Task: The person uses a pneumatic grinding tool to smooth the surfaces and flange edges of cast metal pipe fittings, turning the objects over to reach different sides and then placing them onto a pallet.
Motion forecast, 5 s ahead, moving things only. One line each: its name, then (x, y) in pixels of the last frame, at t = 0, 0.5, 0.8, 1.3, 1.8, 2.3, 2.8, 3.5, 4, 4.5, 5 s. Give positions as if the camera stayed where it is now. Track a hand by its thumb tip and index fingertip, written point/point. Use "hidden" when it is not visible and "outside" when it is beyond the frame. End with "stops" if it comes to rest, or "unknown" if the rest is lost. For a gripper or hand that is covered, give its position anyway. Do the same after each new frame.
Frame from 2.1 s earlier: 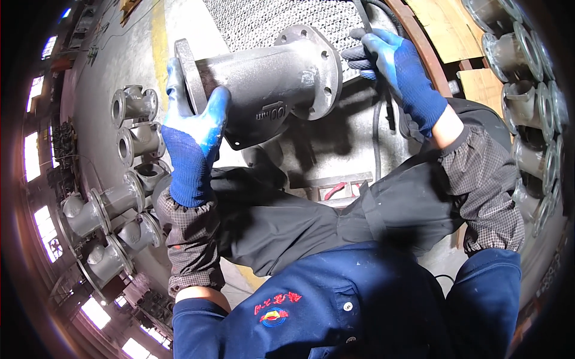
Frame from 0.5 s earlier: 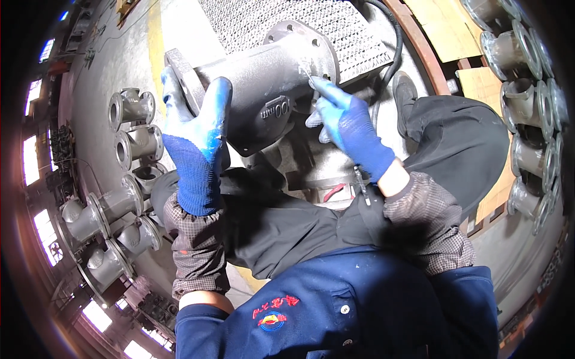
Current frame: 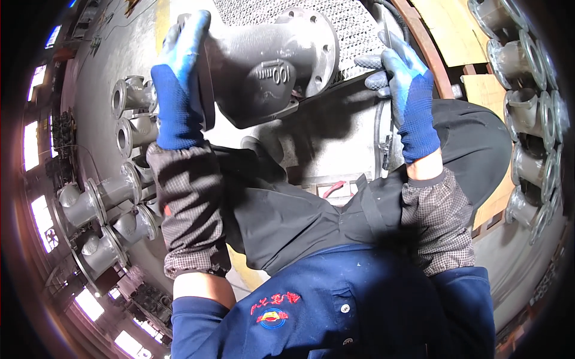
grey flanged cast pipe fitting: (261, 65) (258, 50) (258, 49) (264, 52) (274, 56) (278, 49) (279, 44) (332, 51) (285, 43) (418, 41) hidden
thin metal hand tool: (390, 81) (415, 78) (418, 34) (388, 36) (384, 32) (355, 26) (357, 21) (358, 30) (359, 36) (488, 80) hidden
left hand: (209, 47)/(210, 19) (190, 12)/(193, 9) (185, 11)/(196, 19) (233, 29)/(201, 6) (251, 38)/(255, 3) (198, 61)/(198, 36) (208, 21)/(221, 9) outside/(286, 3) (222, 32)/(230, 17) outside unknown
right hand: (386, 52)/(384, 36) (411, 53)/(394, 33) (406, 1)/outside (372, 6)/(350, 0) outside/(357, 2) (335, 11)/(330, 5) (338, 2)/outside (374, 34)/(376, 32) (346, 6)/(340, 22) (490, 63)/(479, 64) unknown

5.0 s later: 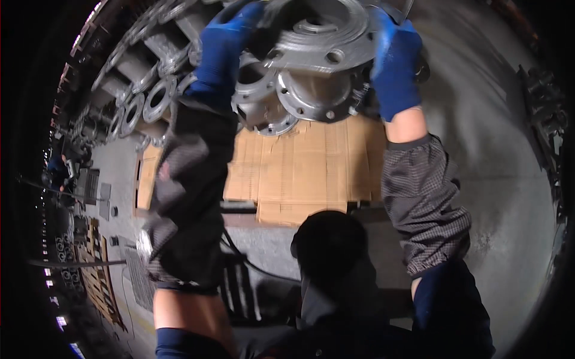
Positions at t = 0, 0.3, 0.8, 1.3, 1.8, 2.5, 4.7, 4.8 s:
grey flanged cast pipe fitting: (314, 54) (354, 36) (332, 20) (330, 13) (335, 10) (325, 3) hidden hidden
thin metal hand tool: (395, 31) (401, 23) (402, 61) (401, 90) (404, 90) (402, 93) (186, 301) (193, 301)
left hand: (265, 14)/(265, 8) (375, 21)/outside outside outside outside (310, 29)/(309, 14) outside outside
right hand: (375, 11)/(377, 21) outside (385, 12)/(391, 10) (388, 79)/(390, 74) (392, 83)/(394, 69) (391, 83)/(394, 70) (172, 306)/(183, 306) (175, 302)/(186, 302)

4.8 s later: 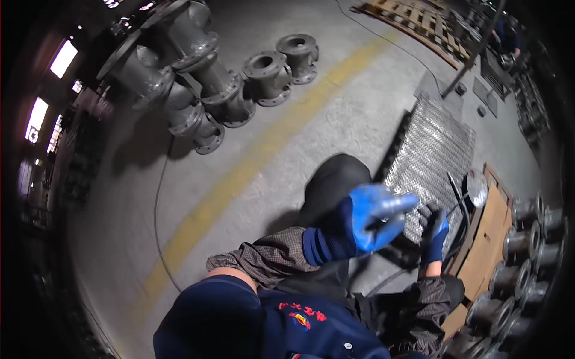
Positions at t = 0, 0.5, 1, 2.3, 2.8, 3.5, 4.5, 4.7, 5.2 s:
grey flanged cast pipe fitting: (268, 78) (268, 78) (271, 76) (301, 153) (297, 166) (319, 165) (378, 156) (341, 150) (389, 143)
thin metal hand tool: (429, 220) (421, 201) (418, 204) (351, 123) (336, 154) (368, 147) hidden hidden (442, 153)
left hand: (394, 218)/(410, 202) (309, 137)/(303, 135) (276, 74)/(269, 60) (288, 154)/(278, 144) (267, 154)/(272, 160) (286, 153)/(292, 157) (355, 144)/(354, 146) (324, 148)/(325, 136) (372, 128)/(376, 122)
right hand: (444, 207)/(429, 202) (420, 198)/(428, 192) (423, 205)/(432, 190) (344, 115)/(348, 121) (320, 154)/(321, 159) (358, 144)/(354, 148) (419, 155)/(416, 148) (389, 140)/(386, 139) (445, 152)/(438, 153)

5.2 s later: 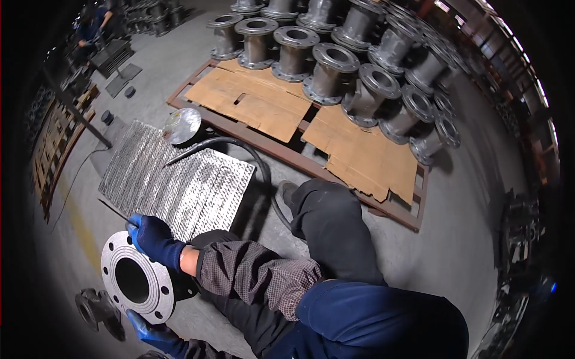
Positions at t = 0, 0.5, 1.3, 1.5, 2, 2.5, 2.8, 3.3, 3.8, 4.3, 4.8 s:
grey flanged cast pipe fitting: (144, 278) (156, 216) (159, 222) stops
thin metal hand tool: (135, 224) (173, 173) (192, 177) (189, 173) (166, 170) hidden hidden hidden (219, 158) (207, 154) (196, 150)
left hand: (135, 314)/(130, 299) (136, 250)/(126, 240) (164, 222)/(148, 207) (179, 231)/(164, 211) (165, 274)/(161, 263) (227, 274)/(216, 280) (252, 262)/(248, 270) (207, 267)/(200, 252) (205, 283)/(183, 242) (155, 308)/(131, 286) (105, 247)/(112, 244)
right hand: (132, 223)/(136, 228) (163, 178)/(162, 175) (184, 173)/(198, 177) (182, 170)/(190, 172) (164, 172)/(168, 171) (216, 138)/(208, 135) (220, 130)/(213, 132) (214, 155)/(204, 152) (209, 162)/(209, 158) (210, 158)/(207, 155) (198, 157)/(193, 163)

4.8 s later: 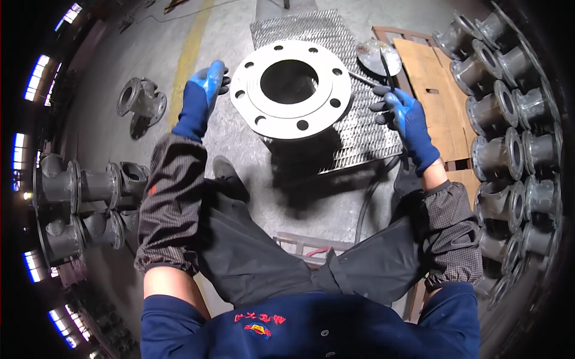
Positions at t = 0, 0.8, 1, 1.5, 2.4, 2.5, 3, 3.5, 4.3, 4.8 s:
grey flanged cast pipe fitting: (291, 101) (361, 131) (355, 141) (342, 151) (316, 147) (324, 142) (340, 145) (326, 147) (336, 149) (341, 138)
thin metal hand tool: (392, 88) hidden hidden hidden hidden hidden hidden hidden (413, 137) (436, 128)
left hand: (223, 63)/(231, 67) (359, 92)/(352, 89) (377, 122)/(371, 108) (337, 126)/(336, 109) (262, 106)/(270, 94) (272, 102)/(278, 90) (299, 117)/(296, 116) (283, 122)/(283, 126) (294, 111)/(301, 117) (303, 84)/(308, 96)
right hand: (389, 95)/(378, 93) (405, 96)/(406, 94) (409, 103)/(404, 104) (397, 114)/(397, 104) (368, 109)/(366, 102) (380, 107)/(377, 104) (391, 116)/(393, 108) (380, 121)/(375, 112) (402, 125)/(397, 115) (412, 125)/(408, 114)

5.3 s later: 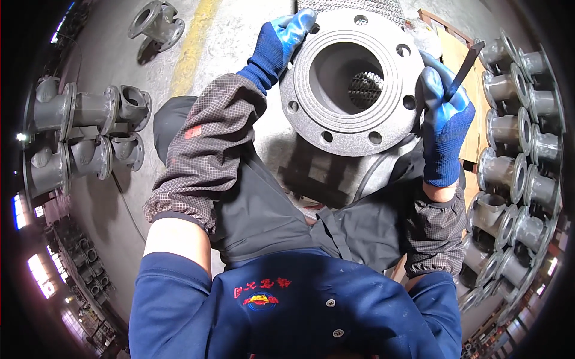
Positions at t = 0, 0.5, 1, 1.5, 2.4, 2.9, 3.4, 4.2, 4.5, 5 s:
grey flanged cast pipe fitting: (350, 83) (329, 71) (341, 74) (310, 77) (327, 78) (318, 85) (337, 71) (335, 72) (338, 70) (325, 70)
thin metal hand tool: (449, 94) (413, 67) (412, 115) (392, 87) (398, 89) (393, 122) (398, 117) (400, 123) hidden hidden
left hand: (312, 15)/(315, 28) (365, 126)/(342, 44) (287, 75)/(283, 23) (260, 84)/(260, 62) (307, 55)/(288, 15) (263, 81)/(253, 38) (309, 40)/(307, 4) (302, 78)/(280, 21) (328, 88)/(301, 23) (356, 108)/(308, 33)
right hand: (430, 69)/(426, 55) (404, 70)/(398, 47) (410, 95)/(396, 92) (384, 75)/(371, 75) (397, 71)/(380, 77) (390, 111)/(377, 111) (401, 99)/(387, 99) (399, 104)/(383, 111) (395, 86)/(394, 88) (389, 66)/(397, 74)

